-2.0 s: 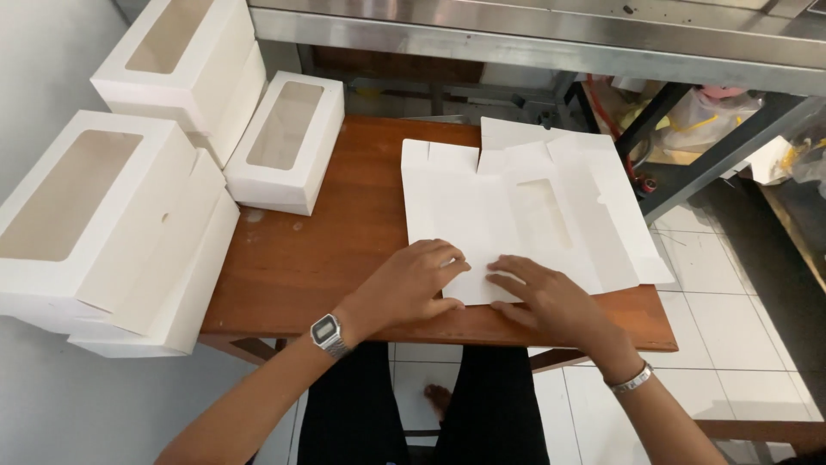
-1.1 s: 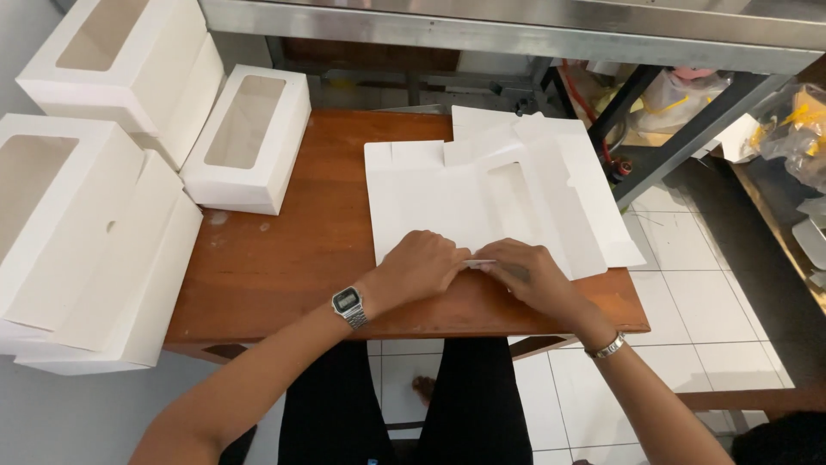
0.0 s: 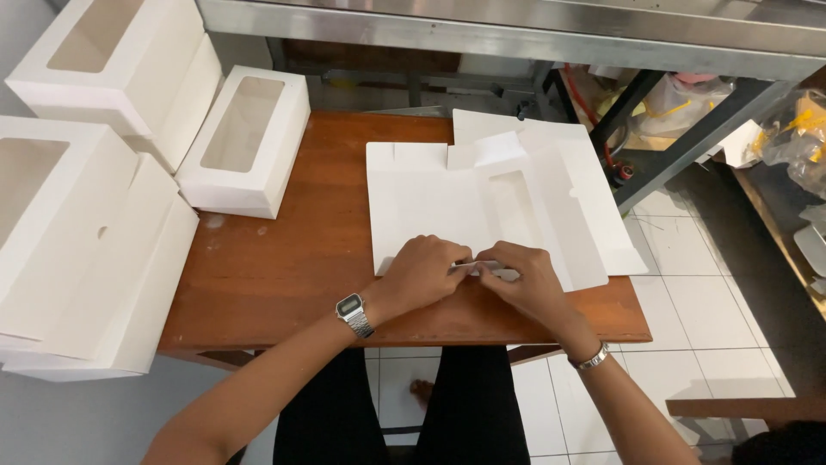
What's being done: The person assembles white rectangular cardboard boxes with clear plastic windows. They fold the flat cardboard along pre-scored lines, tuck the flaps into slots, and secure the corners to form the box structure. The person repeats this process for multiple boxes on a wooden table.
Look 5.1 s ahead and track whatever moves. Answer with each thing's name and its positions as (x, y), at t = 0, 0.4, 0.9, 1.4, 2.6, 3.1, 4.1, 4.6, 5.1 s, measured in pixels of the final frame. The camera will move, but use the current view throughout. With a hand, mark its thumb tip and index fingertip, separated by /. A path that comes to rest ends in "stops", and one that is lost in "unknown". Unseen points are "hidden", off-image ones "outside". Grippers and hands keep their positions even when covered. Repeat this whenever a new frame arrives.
white cardboard box blank with window: (480, 209) (474, 206) (477, 206) (477, 205) (478, 212) (465, 219) (461, 204) (447, 206) (444, 197)
left hand: (465, 270)/(469, 273) (453, 281)/(454, 271) (427, 256)/(422, 237) (399, 265)/(407, 236) (406, 280)/(409, 282) (384, 261)/(398, 252) (430, 273)/(429, 271) (415, 276)/(459, 230) (465, 280)/(468, 277)
right hand: (477, 267)/(476, 264) (474, 275)/(462, 267) (452, 248)/(450, 238) (434, 262)/(433, 244) (440, 279)/(449, 254) (473, 319)/(473, 276) (454, 260)/(462, 249) (487, 316)/(487, 273) (493, 294)/(490, 269)

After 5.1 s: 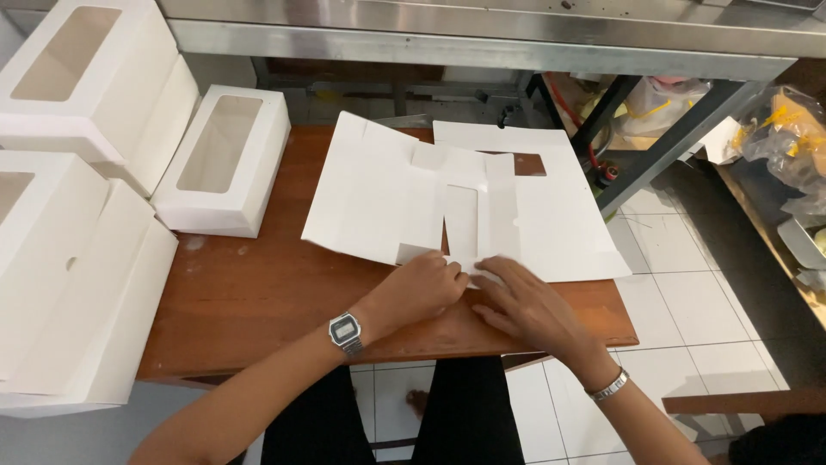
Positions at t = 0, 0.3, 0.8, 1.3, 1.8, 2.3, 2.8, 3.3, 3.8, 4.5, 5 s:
white cardboard box blank with window: (423, 207) (422, 203) (416, 202) (410, 211) (410, 207) (412, 207) (408, 212) (407, 210) (406, 211) (403, 214) (424, 215)
left hand: (448, 289)/(452, 285) (461, 262)/(457, 258) (472, 261)/(456, 266) (447, 269)/(449, 248) (440, 270)/(434, 224) (434, 265)/(460, 235) (474, 278)/(480, 277) (472, 289)/(476, 281) (467, 292)/(476, 280) (477, 302)/(478, 251) (353, 221)/(328, 173)
right hand: (476, 302)/(472, 278) (498, 279)/(492, 278) (490, 295)/(488, 288) (480, 262)/(495, 256) (461, 275)/(468, 254) (465, 285)/(472, 252) (506, 278)/(504, 278) (496, 255)/(497, 246) (496, 274)/(506, 243) (493, 276)/(503, 253) (577, 200)/(573, 184)

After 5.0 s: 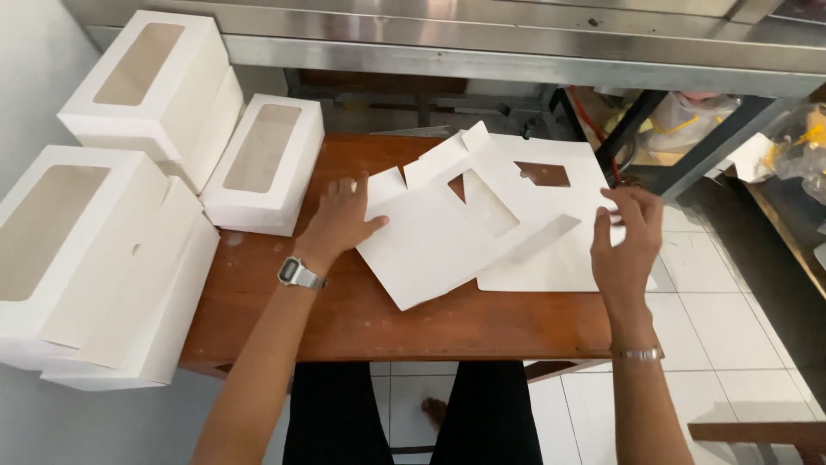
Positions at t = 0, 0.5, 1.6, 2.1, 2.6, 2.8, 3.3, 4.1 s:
white cardboard box blank with window: (452, 220) (460, 247) (426, 220) (419, 229) (469, 230) (465, 230) (459, 235) (450, 231)
left hand: (385, 222)/(364, 176) (408, 335)/(399, 279) (476, 295)/(477, 291) (495, 262)/(496, 268) (508, 253)/(514, 245) (505, 259)/(509, 251) (506, 266)/(498, 265) (503, 265)/(496, 272)
right hand: (604, 209)/(601, 193) (512, 304)/(541, 270) (493, 307)/(517, 279) (511, 295)/(525, 283) (505, 275)/(536, 246) (550, 279)/(555, 260) (528, 281)/(526, 274) (507, 283)/(527, 275)

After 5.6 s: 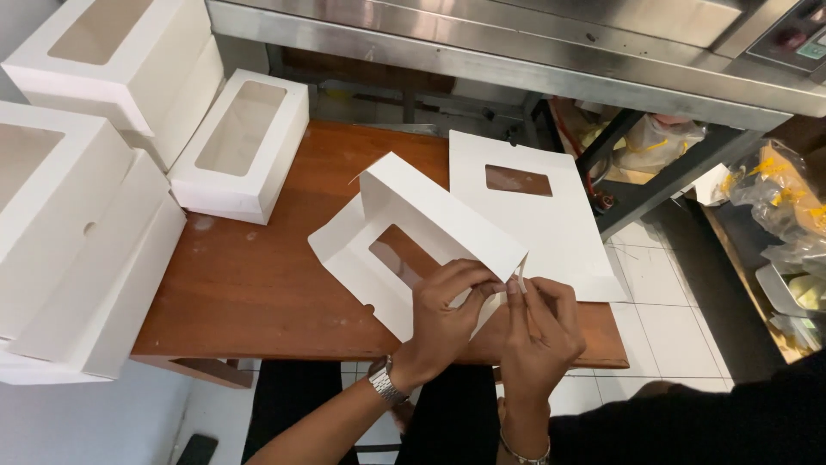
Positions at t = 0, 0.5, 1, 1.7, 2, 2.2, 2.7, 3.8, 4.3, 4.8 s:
white cardboard box blank with window: (413, 245) (420, 243) (416, 242) (408, 258) (407, 258) (400, 262) (399, 256) (394, 270) stops
left hand: (497, 278)/(502, 286) (495, 272)/(498, 270) (492, 266)/(497, 266) (506, 281)/(507, 276) (498, 277)/(500, 270) (501, 280)/(512, 265) (496, 273)/(508, 261) (496, 281)/(500, 266) (498, 284)/(506, 266) (502, 278)/(501, 271)
right hand: (513, 284)/(518, 272) (513, 280)/(513, 270) (511, 281)/(509, 276) (521, 275)/(514, 273) (510, 276)/(505, 270) stops

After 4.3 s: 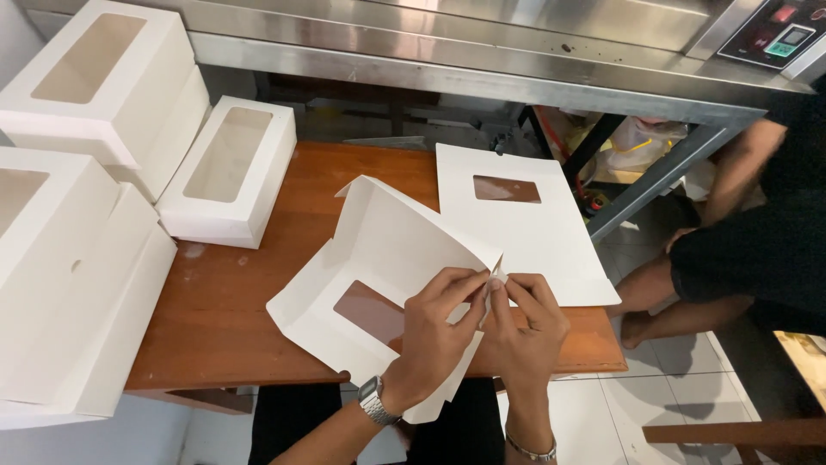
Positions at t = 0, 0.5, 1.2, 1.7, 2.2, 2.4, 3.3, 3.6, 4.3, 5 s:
white cardboard box blank with window: (385, 282) (385, 282) (378, 280) (379, 275) (381, 274) (383, 274) (376, 273) (381, 273) (382, 265) (378, 264)
left hand: (486, 290)/(493, 273) (488, 285)/(487, 278) (483, 287)/(482, 278) (483, 283)/(486, 282) (485, 291)/(483, 285) (479, 289)/(481, 281) (473, 283)/(475, 272) (479, 287)/(478, 274) (472, 266)/(470, 259) (469, 272)/(468, 268)

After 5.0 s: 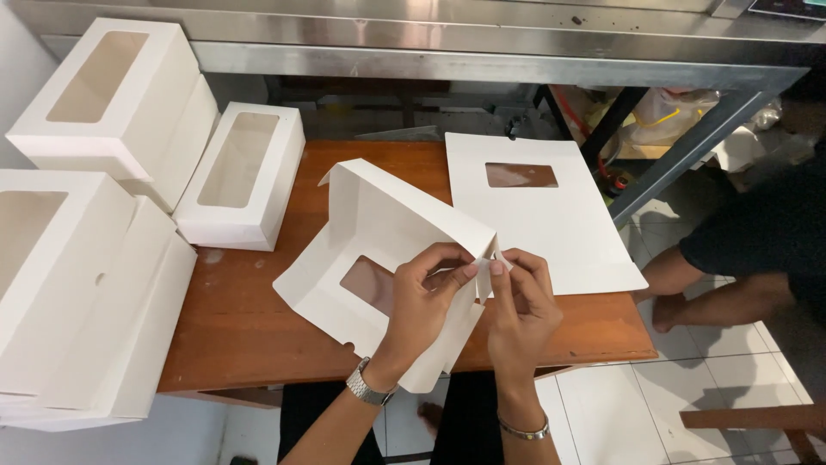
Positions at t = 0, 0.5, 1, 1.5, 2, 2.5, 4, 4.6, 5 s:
white cardboard box blank with window: (385, 261) (373, 270) (381, 273) (383, 275) (377, 282) (448, 217) (528, 277) (528, 283) (518, 279)
left hand: (478, 264)/(477, 260) (482, 266)/(482, 263) (481, 271)/(486, 265) (477, 270)/(485, 264) (489, 270)/(501, 255) (461, 307)/(487, 306) (388, 309)/(388, 294) (404, 298)/(397, 277) (388, 292)/(385, 290)
right hand: (494, 264)/(487, 262) (494, 273)/(492, 268) (495, 272)/(489, 272) (495, 271)/(486, 270) (500, 268)/(494, 262) (484, 333)/(470, 310) (393, 302)/(387, 314) (390, 307)/(386, 303) (384, 310)/(377, 307)

